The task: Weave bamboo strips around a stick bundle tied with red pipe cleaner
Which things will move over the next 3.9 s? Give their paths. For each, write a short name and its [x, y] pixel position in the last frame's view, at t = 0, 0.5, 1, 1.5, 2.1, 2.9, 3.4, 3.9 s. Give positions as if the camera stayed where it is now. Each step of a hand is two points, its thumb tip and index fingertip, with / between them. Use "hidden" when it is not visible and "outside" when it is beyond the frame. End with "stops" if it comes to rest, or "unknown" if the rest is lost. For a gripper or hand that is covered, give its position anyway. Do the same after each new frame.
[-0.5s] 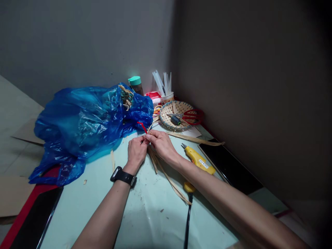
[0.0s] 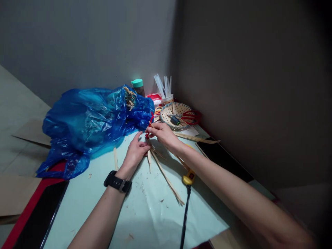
left hand: [152, 146]/[148, 135] [152, 149]/[150, 147] [151, 145]/[149, 148] [152, 147]/[150, 149] [152, 147]/[149, 150] [153, 149]/[152, 150] [151, 148]/[150, 149] [152, 150]/[151, 147]
right hand: [149, 129]/[148, 135] [156, 128]/[155, 133] [154, 148]/[154, 152] [158, 148]/[157, 152] [157, 147]/[158, 147] [147, 151]/[148, 154] [150, 148]/[150, 150] [151, 147]/[151, 149]

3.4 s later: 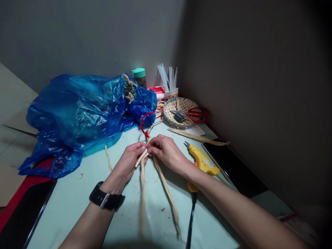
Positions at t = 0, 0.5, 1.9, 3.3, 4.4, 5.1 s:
right hand: [151, 148]/[150, 150] [151, 146]/[151, 149] [150, 147]/[153, 152] [152, 150]/[149, 151] [151, 149]/[152, 149] [157, 149]/[157, 152]

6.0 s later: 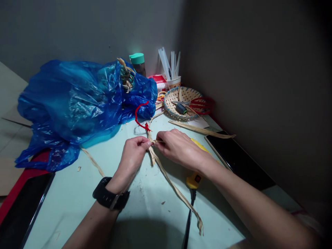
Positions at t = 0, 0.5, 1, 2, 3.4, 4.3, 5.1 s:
bamboo strip bundle tied with red pipe cleaner: [151, 148] [150, 147] [151, 150] [146, 146] [148, 142] [148, 144] [158, 152]
left hand: [154, 143]/[152, 146] [153, 143]/[152, 144] [154, 144]/[151, 145] [150, 147]/[150, 141] [153, 145]/[151, 143] [149, 140]/[149, 146] [153, 141]/[154, 138]
right hand: [158, 143]/[162, 148] [159, 146]/[160, 151] [155, 144]/[153, 146] [151, 149]/[147, 150] [155, 143]/[153, 148] [152, 144]/[149, 149] [153, 146]/[152, 143]

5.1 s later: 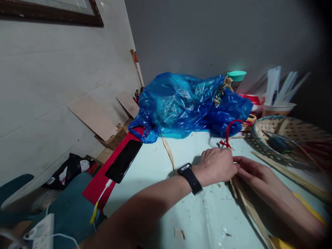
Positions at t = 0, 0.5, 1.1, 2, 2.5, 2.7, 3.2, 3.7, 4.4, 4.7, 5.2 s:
bamboo strip bundle tied with red pipe cleaner: [233, 177] [230, 157] [232, 161] [234, 160] [237, 158] [235, 160] [237, 162] [235, 162] [226, 159] [228, 159] [229, 158]
left hand: [234, 164]/[231, 160] [233, 159]/[232, 163] [240, 163]/[234, 162] [236, 161]/[235, 162] [239, 161]/[238, 160] [236, 162]/[236, 162] [237, 163]/[236, 167] [241, 163]/[234, 162] [238, 165]/[228, 163] [236, 163]/[232, 163] [235, 161]/[229, 163]
right hand: [230, 168]/[225, 163] [232, 164]/[229, 157] [242, 163]/[232, 158] [246, 172]/[245, 175] [250, 159]/[245, 166] [240, 163]/[239, 168] [244, 165]/[249, 174] [243, 166]/[243, 170] [242, 166]/[238, 173] [244, 162]/[241, 169] [274, 151]/[270, 152]

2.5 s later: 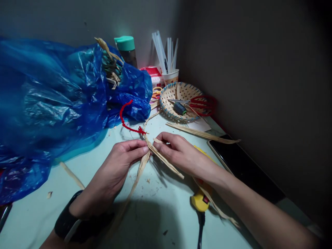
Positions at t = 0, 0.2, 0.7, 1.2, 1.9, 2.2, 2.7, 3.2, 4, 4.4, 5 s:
bamboo strip bundle tied with red pipe cleaner: [150, 146] [150, 148] [151, 151] [150, 151] [140, 154] [144, 151] stops
left hand: [151, 148]/[153, 146] [151, 150]/[153, 148] [151, 151]/[152, 156] [154, 149]/[150, 151] [152, 155]/[146, 155] [150, 152]/[150, 152] [149, 150]/[146, 154] [147, 151]/[144, 154] [146, 150]/[146, 157] stops
right hand: [158, 142]/[159, 150] [152, 151]/[156, 153] [156, 151]/[162, 157] [156, 151]/[158, 155] [154, 153]/[154, 162] [156, 146]/[158, 154] [170, 125]/[170, 125] [155, 150]/[161, 162] [152, 147]/[151, 154] [150, 151]/[152, 155] [150, 149]/[150, 147]

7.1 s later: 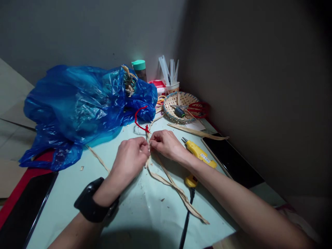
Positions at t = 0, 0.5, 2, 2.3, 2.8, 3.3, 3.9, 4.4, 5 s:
left hand: [149, 148]/[151, 153] [152, 140]/[152, 148] [153, 144]/[154, 151] [154, 145]/[154, 144] [155, 145]/[153, 141] [150, 148]/[149, 152] [154, 147]/[153, 154] [153, 147]/[152, 152] [151, 145]/[150, 153]
right hand: [153, 142]/[152, 147] [153, 142]/[152, 146] [154, 140]/[155, 139] [152, 142]/[153, 143] [152, 146]/[153, 152] [155, 146]/[155, 149] [154, 146]/[155, 148] [155, 149]/[153, 150] [156, 149]/[160, 156]

